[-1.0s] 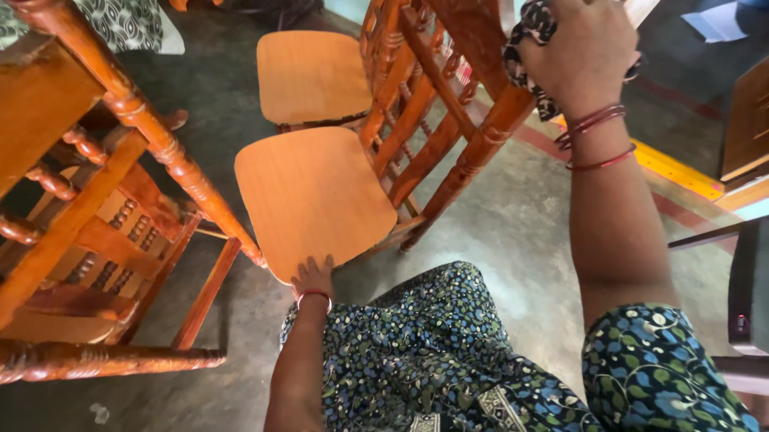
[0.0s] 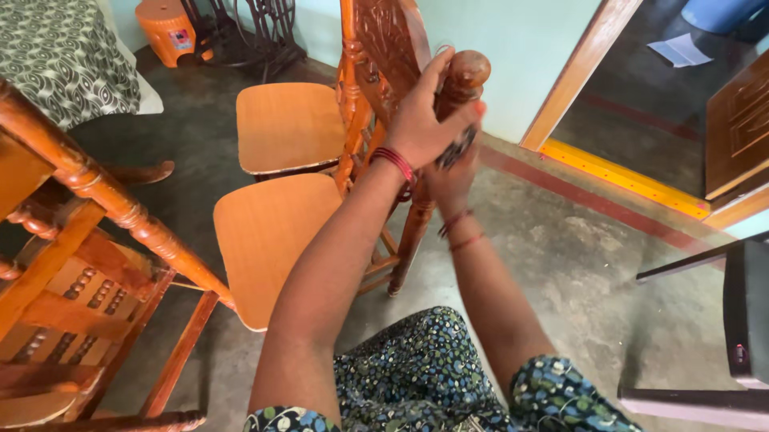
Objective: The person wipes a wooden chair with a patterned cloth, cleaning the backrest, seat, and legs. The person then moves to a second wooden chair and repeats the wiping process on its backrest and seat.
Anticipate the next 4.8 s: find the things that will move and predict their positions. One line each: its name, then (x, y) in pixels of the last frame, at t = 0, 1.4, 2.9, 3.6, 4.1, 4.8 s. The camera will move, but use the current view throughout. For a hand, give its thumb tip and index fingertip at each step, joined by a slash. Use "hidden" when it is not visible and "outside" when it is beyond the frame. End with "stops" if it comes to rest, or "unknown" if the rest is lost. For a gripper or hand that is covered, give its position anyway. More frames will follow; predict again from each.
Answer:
black and pink patterned cloth: (457, 146) (405, 65) (382, 147) (379, 156) (294, 150) (461, 102)
carved wooden chair: (348, 210) (347, 258) (305, 255) (313, 257) (323, 265) (337, 248)
left hand: (480, 104)/(449, 47) (454, 251)/(437, 185) (204, 223)/(145, 198) (254, 214)/(215, 183) (273, 209)/(233, 191) (271, 210)/(234, 182)
right hand: (422, 141)/(477, 111) (414, 70)/(407, 63) (373, 164)/(400, 117) (358, 177)/(369, 143) (295, 185)/(270, 160) (476, 119)/(479, 75)

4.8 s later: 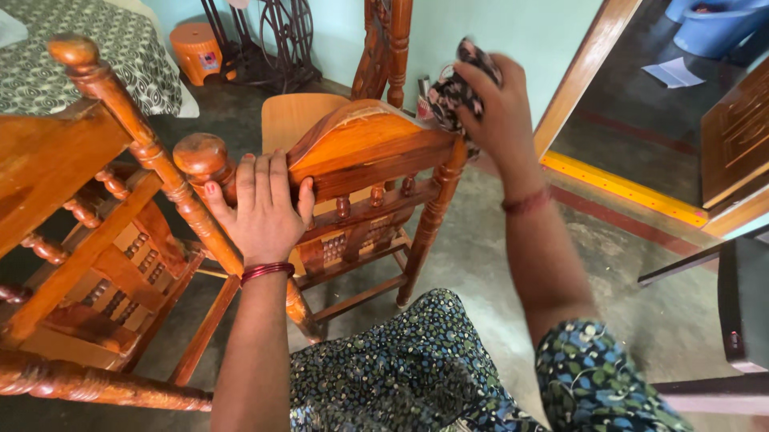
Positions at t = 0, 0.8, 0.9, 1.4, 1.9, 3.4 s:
black and pink patterned cloth: (457, 94) (469, 120) (461, 148) (448, 107) (442, 89) (385, 120)
carved wooden chair: (354, 210) (358, 211) (358, 212) (359, 212) (356, 212) (334, 220)
left hand: (303, 177)/(276, 152) (302, 175)/(278, 154) (302, 176)/(277, 154) (304, 180)/(278, 157) (303, 180)/(276, 157) (290, 192)/(196, 176)
right hand: (469, 108)/(470, 72) (461, 133)/(497, 108) (458, 152)/(486, 127) (455, 104)/(460, 80) (451, 91)/(461, 75) (385, 122)/(382, 94)

